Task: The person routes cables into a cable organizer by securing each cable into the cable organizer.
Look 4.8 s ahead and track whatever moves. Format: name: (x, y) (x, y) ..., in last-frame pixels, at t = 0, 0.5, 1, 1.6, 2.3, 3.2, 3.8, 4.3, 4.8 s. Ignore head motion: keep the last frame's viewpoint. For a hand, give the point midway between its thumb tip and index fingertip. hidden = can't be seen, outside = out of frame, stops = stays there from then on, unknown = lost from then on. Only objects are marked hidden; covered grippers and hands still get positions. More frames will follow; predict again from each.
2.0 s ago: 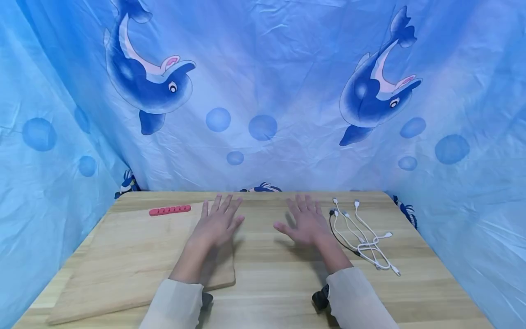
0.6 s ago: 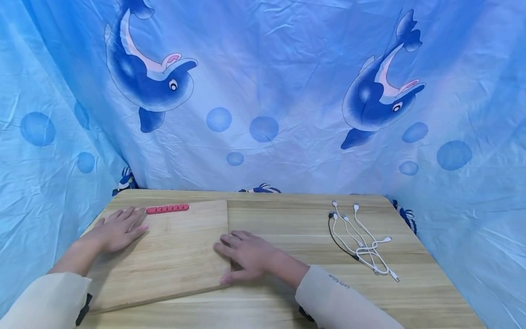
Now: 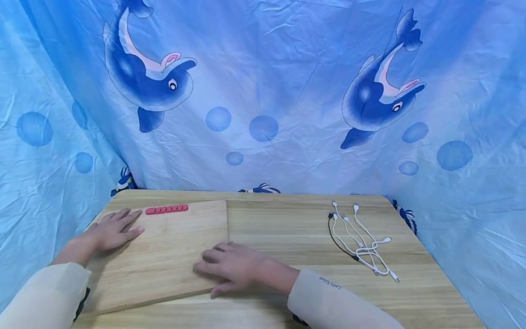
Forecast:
wooden board with red cable organizer: (155, 254) (155, 254) (160, 254) (168, 256) (180, 256) (201, 257) (215, 258) (228, 259) (241, 258)
left hand: (132, 222) (131, 222) (138, 222) (147, 222) (160, 222) (179, 223) (193, 224) (204, 223) (218, 223)
right hand: (194, 285) (195, 286) (203, 284) (216, 284) (230, 284) (250, 285) (266, 286) (278, 288) (290, 291)

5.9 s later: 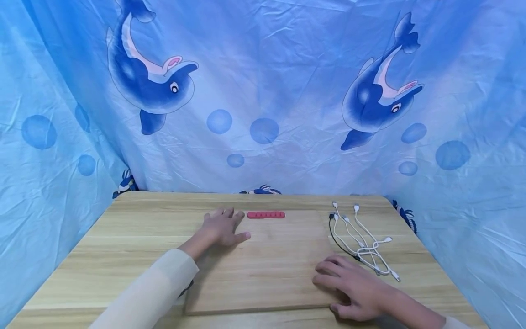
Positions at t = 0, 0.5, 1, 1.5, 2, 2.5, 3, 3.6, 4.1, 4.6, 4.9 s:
right hand: (316, 297) (316, 299) (316, 299) (315, 287) (323, 244) (325, 220) (326, 214) (327, 218) (327, 218) (328, 209) (327, 204)

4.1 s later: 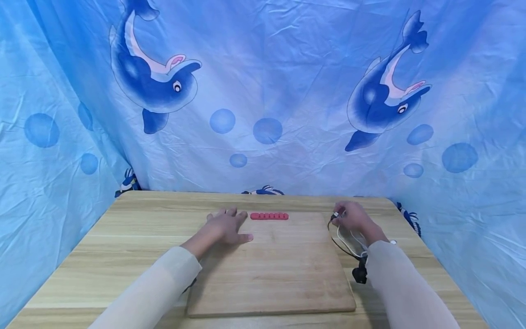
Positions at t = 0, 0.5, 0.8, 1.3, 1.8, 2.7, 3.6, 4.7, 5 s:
short black cable: (334, 241) (333, 239) (334, 235) (333, 230) (324, 219) (306, 212) (287, 230) (281, 237) (284, 239)
right hand: (331, 220) (331, 211) (330, 206) (323, 202) (310, 194) (294, 183) (288, 190) (280, 205) (280, 208)

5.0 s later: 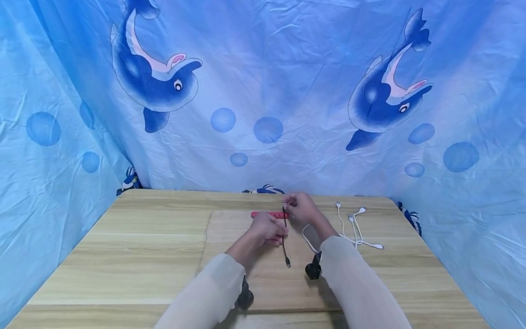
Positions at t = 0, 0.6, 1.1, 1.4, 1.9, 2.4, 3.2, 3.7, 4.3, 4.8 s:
white cable: (313, 248) (313, 248) (313, 248) (313, 248) (313, 248) (313, 248) (316, 254) (318, 256) (343, 233) (345, 220)
right hand: (280, 207) (279, 207) (280, 208) (279, 207) (297, 201) (316, 207) (310, 223) (324, 216) (354, 191) (362, 178)

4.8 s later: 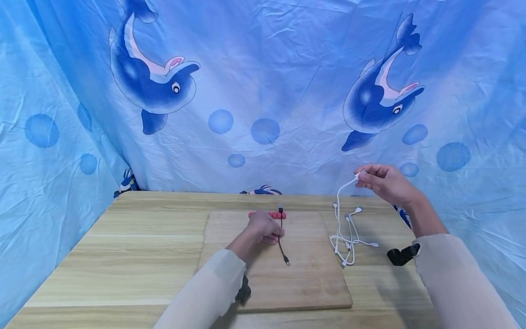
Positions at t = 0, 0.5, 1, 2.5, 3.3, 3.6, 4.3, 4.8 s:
white cable: (339, 217) (332, 195) (311, 199) (270, 227) (263, 237) (261, 239) (266, 245) (267, 245)
left hand: (278, 234) (275, 232) (278, 212) (270, 206) (267, 220) (266, 225) (271, 229) (272, 230)
right hand: (357, 178) (351, 165) (325, 161) (269, 180) (270, 196) (272, 201) (273, 206) (272, 206)

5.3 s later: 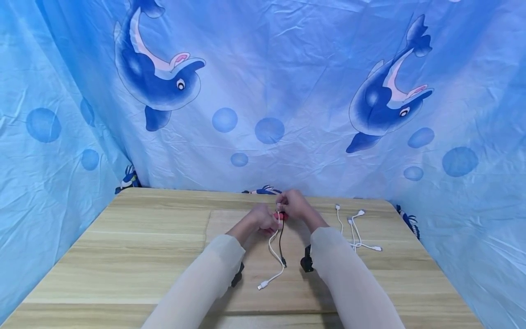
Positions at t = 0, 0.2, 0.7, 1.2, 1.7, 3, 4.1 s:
right hand: (274, 208) (273, 208) (273, 208) (274, 208) (274, 209) (274, 209) (299, 197)

